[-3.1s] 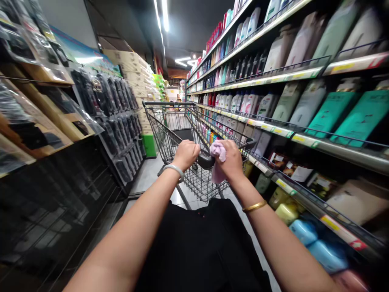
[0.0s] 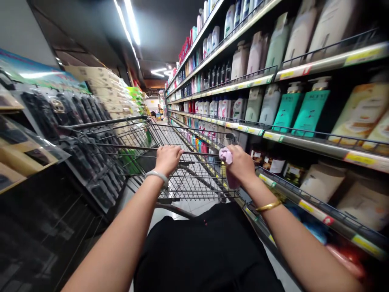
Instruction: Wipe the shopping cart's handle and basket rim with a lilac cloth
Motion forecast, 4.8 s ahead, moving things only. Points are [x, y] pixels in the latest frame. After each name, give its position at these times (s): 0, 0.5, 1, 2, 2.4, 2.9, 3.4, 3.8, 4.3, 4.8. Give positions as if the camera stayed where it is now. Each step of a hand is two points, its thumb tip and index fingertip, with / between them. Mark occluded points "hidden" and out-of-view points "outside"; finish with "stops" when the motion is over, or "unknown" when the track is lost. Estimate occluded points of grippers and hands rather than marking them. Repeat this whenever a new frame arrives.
black wire shopping cart: [167, 161] [170, 169] [167, 174] [143, 172] [166, 162] [175, 161] [176, 157] [176, 156] stops
lilac cloth: [227, 160] [239, 164] [235, 163] [217, 157] [218, 159] [216, 162] [220, 162] [216, 163] [200, 160] [218, 159]
left hand: [185, 151]/[182, 155] [193, 154]/[187, 158] [190, 156]/[185, 160] [185, 156]/[181, 162] [184, 155]/[179, 161] [184, 155]/[178, 161] stops
right hand: [229, 157]/[227, 152] [233, 159]/[235, 152] [231, 156]/[233, 151] [214, 156]/[215, 149] [219, 159]/[219, 155] [215, 163]/[214, 159] [220, 162]/[220, 157] [216, 164]/[215, 159] [197, 161]/[195, 158] [214, 161]/[215, 157]

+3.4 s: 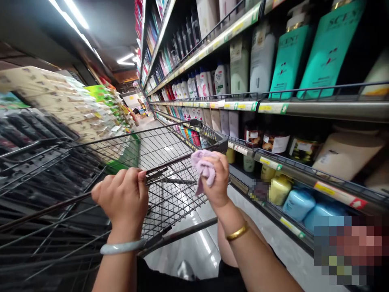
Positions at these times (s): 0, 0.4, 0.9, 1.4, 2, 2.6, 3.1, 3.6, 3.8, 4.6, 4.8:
black wire shopping cart: [128, 187] [134, 179] [125, 181] [130, 181] [131, 182] [132, 184] stops
lilac cloth: [203, 169] [198, 171] [174, 173] [200, 164] [174, 184] [190, 175] [193, 175] [182, 184] [177, 190] [185, 182] [192, 176]
left hand: [144, 173]/[139, 182] [145, 172]/[143, 174] [150, 167]/[147, 174] [149, 168]/[147, 170] stops
right hand: [203, 169]/[201, 163] [198, 172]/[194, 167] [170, 176]/[165, 172] [195, 167]/[194, 162] [176, 185]/[172, 180] [189, 178]/[185, 173] [191, 177]/[188, 172] [183, 185]/[179, 180] [173, 191]/[168, 187] [184, 184]/[181, 178] [192, 179]/[188, 173]

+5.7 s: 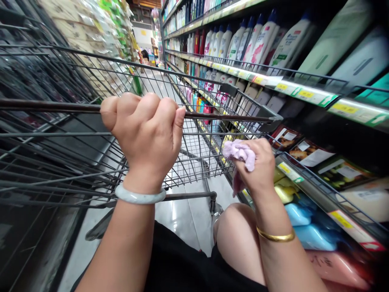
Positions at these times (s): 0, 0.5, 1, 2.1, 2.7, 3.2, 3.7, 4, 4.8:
black wire shopping cart: [146, 127] [144, 126] [137, 128] [51, 145] [58, 146] [79, 141] [87, 135] [82, 137] [100, 136]
lilac cloth: [239, 158] [256, 149] [211, 158] [164, 155] [137, 151] [156, 167] [156, 181] [159, 181] [172, 178]
left hand: [186, 113]/[178, 117] [187, 115]/[180, 117] [129, 102]/[142, 113] [99, 102]/[117, 116] [107, 103]/[119, 116] [104, 98]/[118, 114] [107, 98]/[117, 114] [105, 101]/[116, 116] [105, 97]/[112, 113]
right hand: [238, 154]/[237, 146] [254, 152]/[256, 141] [211, 162]/[207, 154] [161, 153]/[153, 141] [137, 154]/[122, 152] [154, 172]/[148, 172] [152, 188]/[151, 186] [157, 188]/[155, 185] [172, 186]/[171, 185]

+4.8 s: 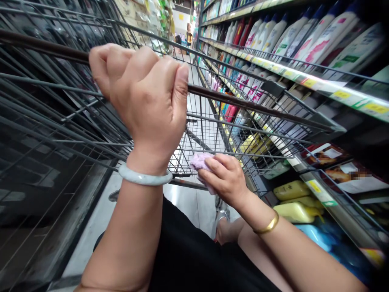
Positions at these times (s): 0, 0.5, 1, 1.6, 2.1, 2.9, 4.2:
black wire shopping cart: [167, 109] [179, 111] [182, 110] [190, 112] [199, 114] [181, 115] [187, 114]
lilac cloth: [202, 166] [213, 174] [225, 174] [233, 175] [246, 173] [254, 176] [275, 177]
left hand: [191, 70]/[178, 89] [184, 74]/[175, 86] [178, 74]/[171, 84] [229, 92]/[214, 95] [259, 109]/[259, 98] [255, 105]/[251, 99] [254, 105]/[250, 101]
right hand: [201, 174]/[200, 172] [211, 178]/[210, 172] [224, 175]/[220, 170] [233, 175]/[228, 170] [242, 171]/[237, 164] [254, 177]/[247, 167] [277, 174]/[271, 164]

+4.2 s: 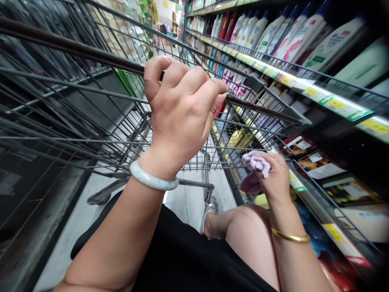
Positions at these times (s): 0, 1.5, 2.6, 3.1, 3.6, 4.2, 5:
black wire shopping cart: [159, 105] [49, 70] hidden hidden [98, 81] [109, 75] [142, 90]
lilac cloth: [255, 169] [203, 104] [205, 97] [148, 96] [178, 106] [205, 118] [216, 120]
left hand: [226, 97]/[225, 93] [100, 54]/[121, 59] unknown
right hand: [256, 166]/[252, 157] [202, 107]/[196, 88] [209, 97]/[203, 81] [165, 99]/[154, 80] [184, 107]/[179, 93] [203, 117]/[201, 100] [213, 119]/[213, 106]

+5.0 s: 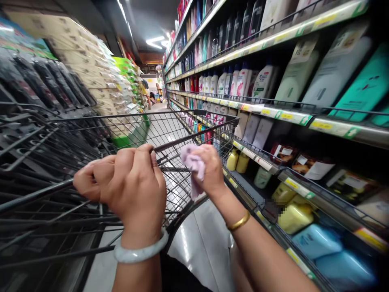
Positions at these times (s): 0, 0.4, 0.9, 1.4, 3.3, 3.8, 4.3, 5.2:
black wire shopping cart: [131, 174] [140, 172] [136, 173] [138, 173] hidden [142, 171] stops
lilac cloth: [193, 165] [179, 179] [193, 171] [205, 165] [203, 166] [206, 162] [204, 177] [200, 191]
left hand: [154, 155]/[151, 157] [154, 152]/[142, 168] [155, 152]/[139, 158] [152, 149]/[138, 159] unknown
right hand: [192, 165]/[188, 157] [181, 179]/[174, 171] [192, 169]/[188, 160] [202, 161]/[202, 151] [203, 164]/[198, 154] [206, 161]/[203, 150] [198, 172]/[196, 165] [193, 187]/[191, 182]

